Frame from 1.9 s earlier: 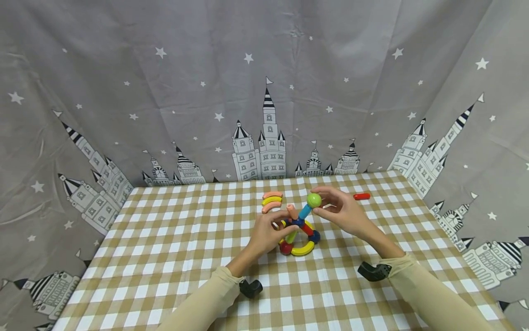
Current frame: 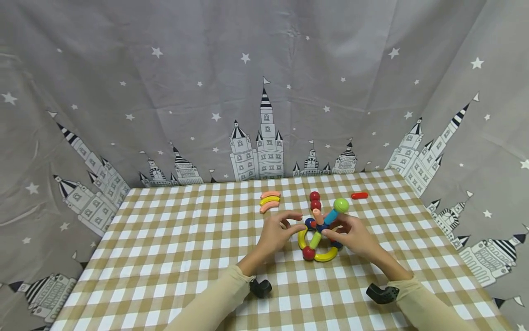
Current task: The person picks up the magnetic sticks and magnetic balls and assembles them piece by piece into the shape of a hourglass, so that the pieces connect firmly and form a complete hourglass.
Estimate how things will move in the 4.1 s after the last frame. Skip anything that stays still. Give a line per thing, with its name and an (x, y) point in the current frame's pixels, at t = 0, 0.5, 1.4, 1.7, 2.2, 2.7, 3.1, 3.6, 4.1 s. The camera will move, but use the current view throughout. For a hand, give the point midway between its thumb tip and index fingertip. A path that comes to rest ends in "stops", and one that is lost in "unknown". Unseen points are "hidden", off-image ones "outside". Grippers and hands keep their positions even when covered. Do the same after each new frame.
left hand: (294, 220) (291, 217) (292, 213) (298, 207) (308, 204) (306, 204) (307, 206) (298, 199) (301, 196)

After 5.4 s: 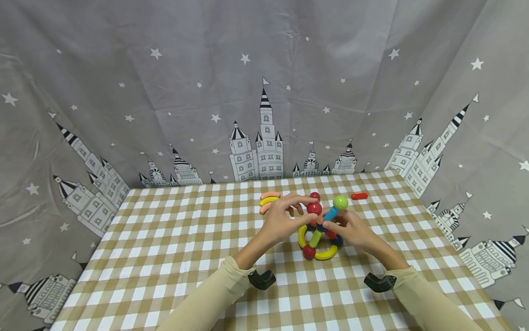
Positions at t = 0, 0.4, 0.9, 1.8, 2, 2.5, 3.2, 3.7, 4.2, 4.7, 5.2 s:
pink curved magnetic stick: (264, 209) (264, 209) (264, 209) (264, 209) (264, 209) (264, 209) (264, 209) (270, 207) (274, 210) (277, 211) (284, 200)
left hand: (306, 208) (306, 209) (306, 209) (305, 208) (304, 208) (293, 204) (262, 205) (261, 205) (267, 206) (270, 208) (279, 197)

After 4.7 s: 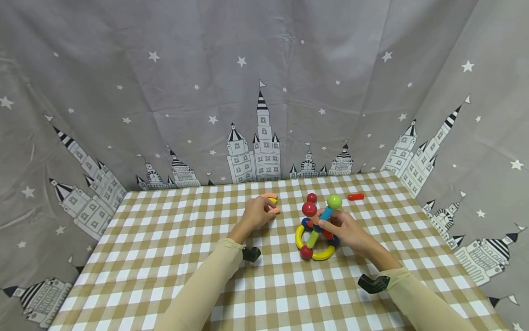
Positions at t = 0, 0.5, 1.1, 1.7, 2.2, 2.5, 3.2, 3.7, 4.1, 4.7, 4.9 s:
pink curved magnetic stick: (274, 211) (280, 200) (297, 191) (306, 190) (306, 193) (306, 193) (309, 195) (311, 198) (311, 199) (306, 201) (306, 200)
left hand: (267, 209) (276, 198) (293, 188) (301, 188) (301, 191) (300, 191) (302, 192) (302, 194) (300, 195) (292, 198) (291, 199)

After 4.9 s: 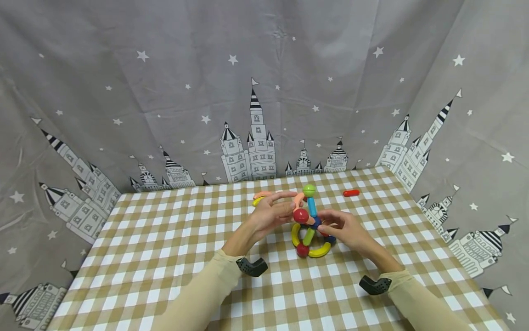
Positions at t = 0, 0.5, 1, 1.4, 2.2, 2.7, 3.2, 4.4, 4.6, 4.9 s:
red straight magnetic stick: (351, 193) (351, 193) (351, 192) (351, 193) (351, 194) (351, 195) (342, 197) (322, 213) stops
right hand: (306, 221) (326, 201) (339, 189) (338, 191) (337, 194) (338, 196) (332, 197) (315, 212) (313, 212) (311, 211)

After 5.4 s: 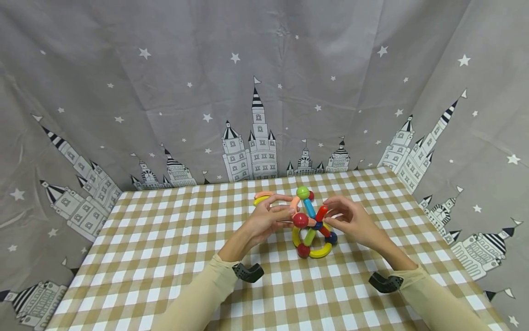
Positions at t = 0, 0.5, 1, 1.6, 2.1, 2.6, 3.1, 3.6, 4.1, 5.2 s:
colorful magnetic stick-and-ball structure: (312, 229) (313, 230) (311, 229) (294, 228) (283, 226) stops
red magnetic ball: (300, 220) (300, 220) (298, 220) (278, 220) (266, 219) stops
pink curved magnetic stick: (294, 202) (294, 203) (292, 203) (273, 203) (261, 203) stops
red straight magnetic stick: (322, 213) (322, 213) (319, 213) (300, 211) (289, 210) stops
left hand: (284, 204) (283, 204) (282, 203) (262, 204) (250, 204) stops
right hand: (314, 212) (316, 231) (314, 232) (297, 229) (287, 228) (293, 211) (299, 196) (297, 196) (297, 197) (297, 191)

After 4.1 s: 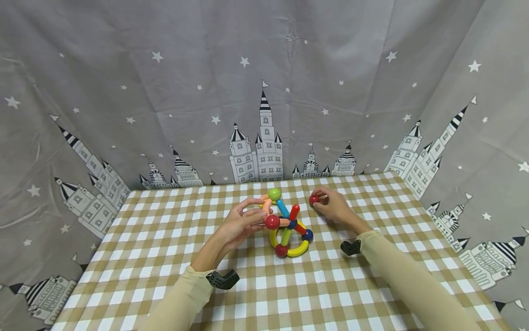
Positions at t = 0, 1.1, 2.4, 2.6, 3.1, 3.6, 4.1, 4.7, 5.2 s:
colorful magnetic stick-and-ball structure: (288, 229) (289, 229) (289, 230) (289, 230) (289, 230) (289, 230) (289, 229) (289, 229) (273, 231)
red magnetic ball: (272, 222) (273, 221) (273, 221) (273, 221) (273, 221) (273, 222) (273, 223) (272, 223) (255, 224)
red magnetic ball: (314, 200) (314, 193) (291, 202) (290, 201) (290, 201) (291, 201) (291, 202) (291, 201) (273, 202)
pink curved magnetic stick: (267, 205) (267, 206) (267, 205) (267, 205) (267, 205) (267, 206) (267, 206) (267, 206) (251, 208)
red straight magnetic stick: (294, 212) (295, 213) (291, 214) (291, 213) (290, 213) (291, 213) (291, 213) (290, 213) (275, 215)
left hand: (255, 206) (256, 206) (257, 206) (257, 206) (257, 206) (257, 205) (257, 206) (256, 206) (240, 208)
right hand: (303, 200) (303, 194) (279, 203) (279, 202) (279, 202) (281, 201) (296, 222) (294, 233) (280, 234)

